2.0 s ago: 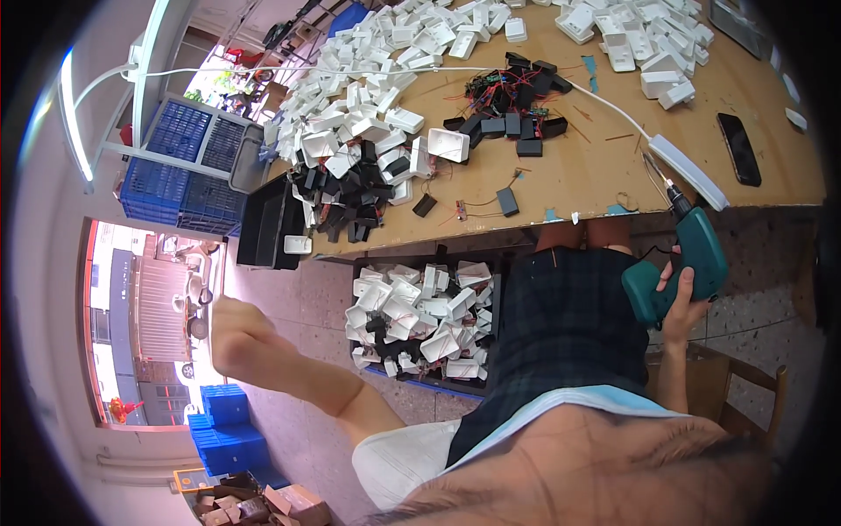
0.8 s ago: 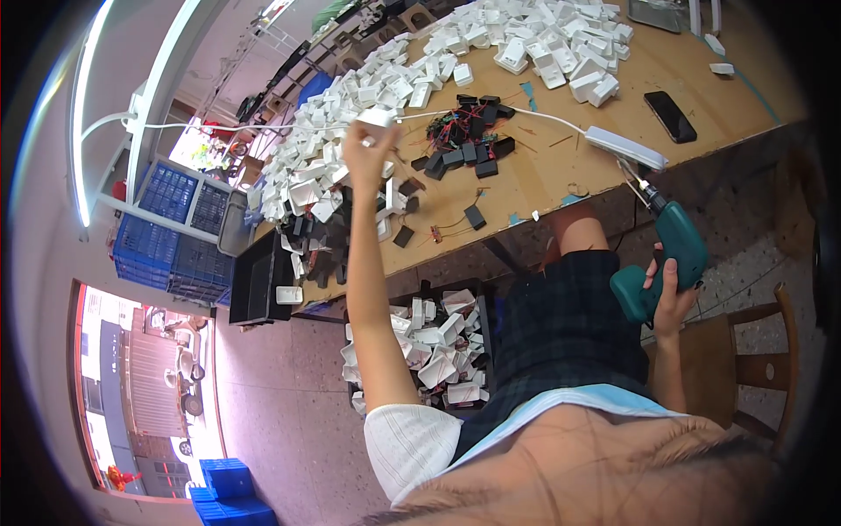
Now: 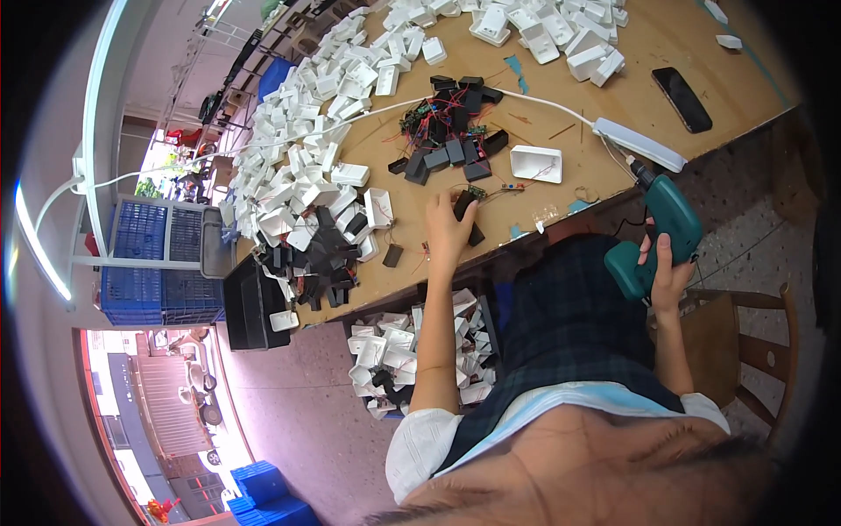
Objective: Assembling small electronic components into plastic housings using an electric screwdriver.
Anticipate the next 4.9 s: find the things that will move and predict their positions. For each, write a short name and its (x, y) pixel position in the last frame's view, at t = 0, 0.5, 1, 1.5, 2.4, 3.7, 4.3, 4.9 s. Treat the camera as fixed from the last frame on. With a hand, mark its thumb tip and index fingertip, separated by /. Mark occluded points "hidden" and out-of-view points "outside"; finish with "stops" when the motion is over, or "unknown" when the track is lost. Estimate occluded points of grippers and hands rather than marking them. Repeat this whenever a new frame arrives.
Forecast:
green soldering gun: (670, 218) (667, 218) (664, 218) (661, 218) hidden (635, 228) (593, 228) (590, 218)
left hand: (470, 203)/(458, 194) (468, 202)/(455, 190) (468, 187)/(454, 182) (408, 192)/(396, 207) (506, 164)/(484, 151) (523, 177)/(518, 174) (528, 175)/(522, 176) (529, 173)/(523, 176)

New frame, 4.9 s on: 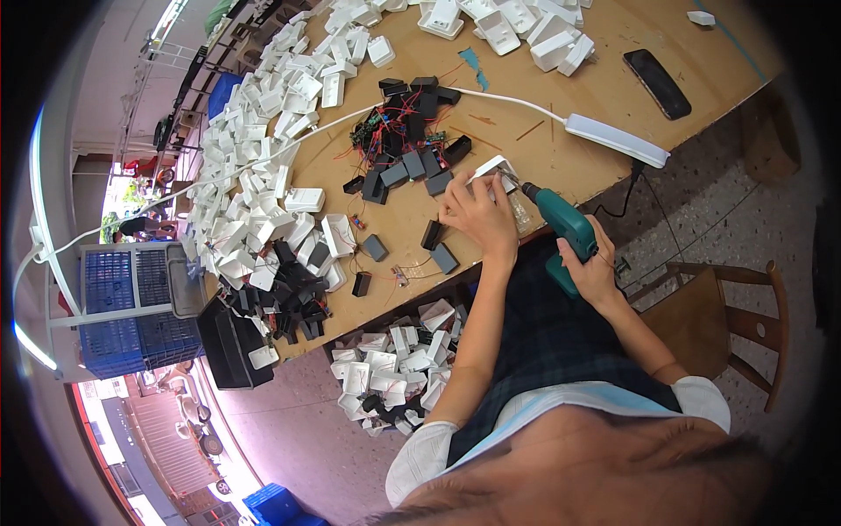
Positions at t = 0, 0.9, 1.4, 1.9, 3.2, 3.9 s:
green soldering gun: (568, 224) (569, 219) (571, 217) (569, 219) (581, 222) (625, 225)
right hand: (560, 236)/(569, 226) (561, 233)/(569, 220) (562, 234)/(570, 223) (561, 234)/(569, 221) (571, 238)/(577, 228) (612, 242)/(605, 234)

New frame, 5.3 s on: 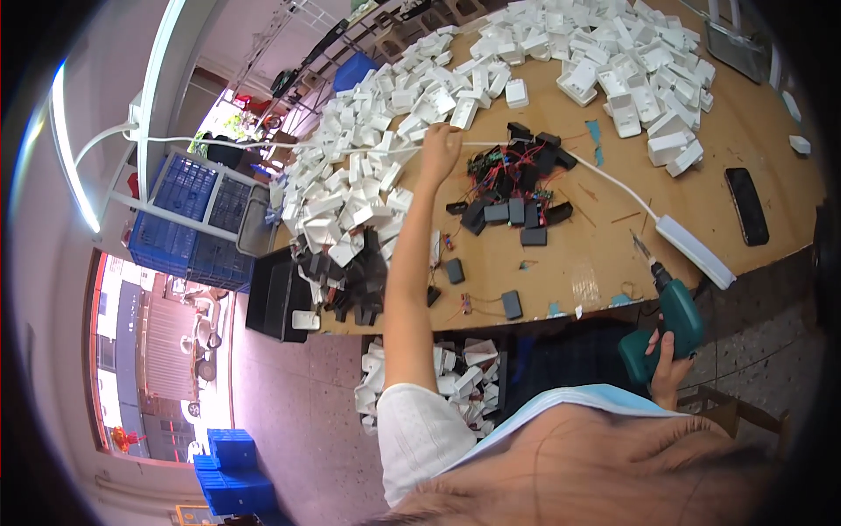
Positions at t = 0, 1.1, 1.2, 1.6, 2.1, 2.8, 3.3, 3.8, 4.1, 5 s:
green soldering gun: (679, 316) (679, 336) (681, 343) (684, 353) (682, 349) (674, 343) stops
black box with wired circuit board: (511, 305) (511, 305) (511, 305) (511, 305) (511, 305) (511, 302) (516, 302) (521, 302) stops
left hand: (457, 137)/(454, 128) (565, 290)/(565, 269) (573, 290)/(570, 266) (584, 287)/(576, 257) (467, 292)/(459, 280) (461, 295)/(455, 289) (534, 270)/(532, 268) (581, 307)/(585, 302) (601, 300)/(601, 295) (575, 300)/(566, 282)
right hand: (666, 331)/(663, 316) (666, 353)/(663, 331) (668, 359)/(665, 337) (671, 370)/(669, 348) (669, 366)/(666, 343) (663, 359)/(660, 339) (660, 356)/(655, 338) (660, 353)/(657, 335) stops

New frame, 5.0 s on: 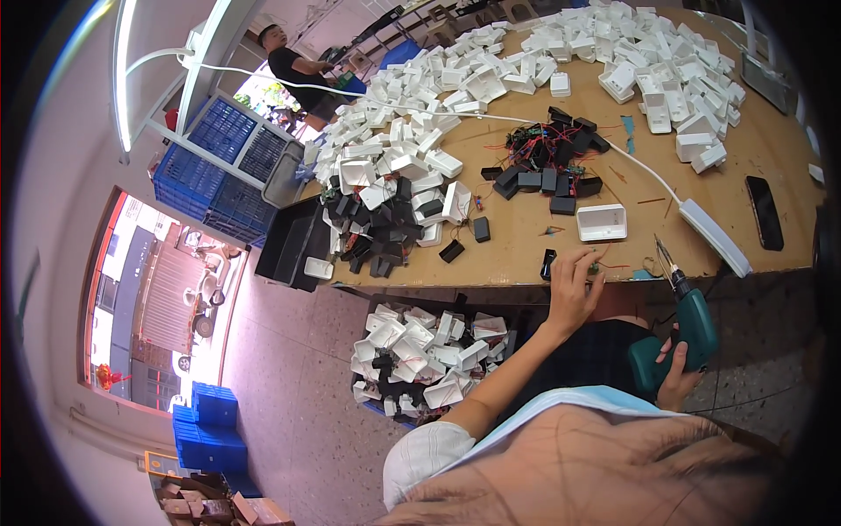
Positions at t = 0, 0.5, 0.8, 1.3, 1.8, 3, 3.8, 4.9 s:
green soldering gun: (695, 326) (697, 328) (697, 330) (692, 330) (692, 331) (688, 225) stops
black box with wired circuit board: (548, 264) (540, 259) (535, 256) (528, 257) (521, 259) (531, 265) stops
left hand: (599, 273)/(592, 250) (581, 276)/(577, 252) (549, 263)/(551, 251) (567, 262)/(568, 246) (584, 260)/(582, 253) (570, 241)/(569, 238) (585, 248)/(584, 246) (585, 248)/(585, 246)
right hand: (680, 341)/(680, 324) (680, 343)/(680, 326) (683, 345)/(681, 328) (679, 346)/(675, 328) (680, 344)/(677, 326) (691, 229)/(669, 226) stops

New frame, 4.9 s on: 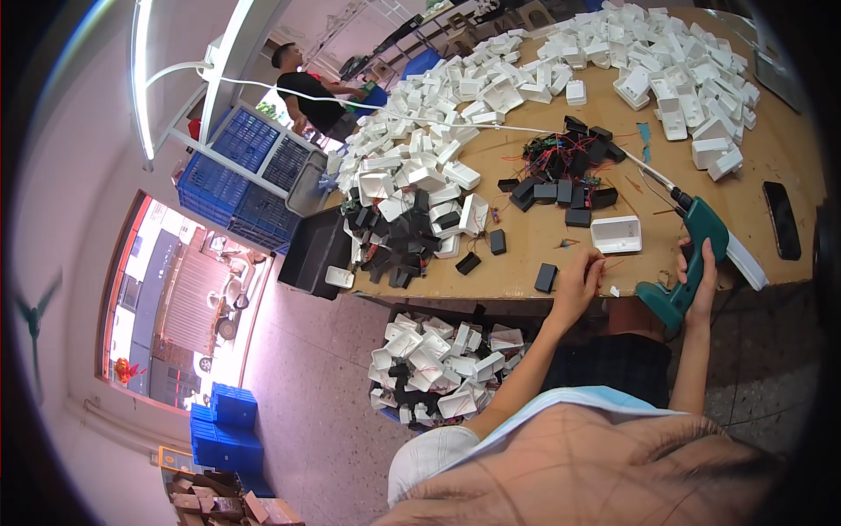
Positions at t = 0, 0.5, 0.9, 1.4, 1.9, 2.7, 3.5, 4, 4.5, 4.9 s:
green soldering gun: (704, 235) (704, 234) (705, 233) (703, 233) (703, 233) (704, 236) (700, 303) (670, 311) stops
left hand: (600, 261)/(600, 259) (601, 261)/(599, 259) (600, 260)/(599, 258) (600, 260)/(599, 258) (600, 261)/(599, 259) (602, 262)/(600, 261) (615, 254)/(610, 250) (617, 248)/(611, 242) stops
right hand: (705, 240)/(686, 234) (706, 239)/(686, 231) (706, 238)/(687, 230) (706, 238)/(687, 230) (706, 239)/(687, 227) (707, 241)/(688, 230) (687, 315)/(684, 303) (660, 321)/(668, 311) (657, 316)/(665, 308) (657, 314)/(665, 308)

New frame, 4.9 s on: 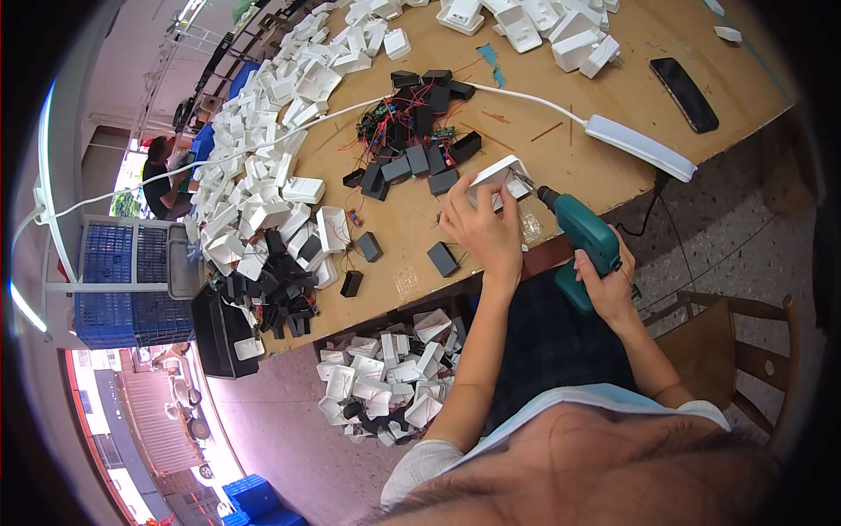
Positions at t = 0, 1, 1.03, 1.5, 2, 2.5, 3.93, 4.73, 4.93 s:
green soldering gun: (587, 233) (587, 230) (587, 230) (588, 229) (588, 229) (588, 234) (647, 260) (596, 241) (593, 234)
right hand: (579, 247)/(585, 236) (574, 248)/(582, 241) (574, 248)/(582, 241) (575, 248)/(580, 238) (579, 247)/(580, 245) (580, 250)/(582, 246) (634, 279)/(625, 268) (585, 258)/(593, 250) (581, 253)/(590, 246)

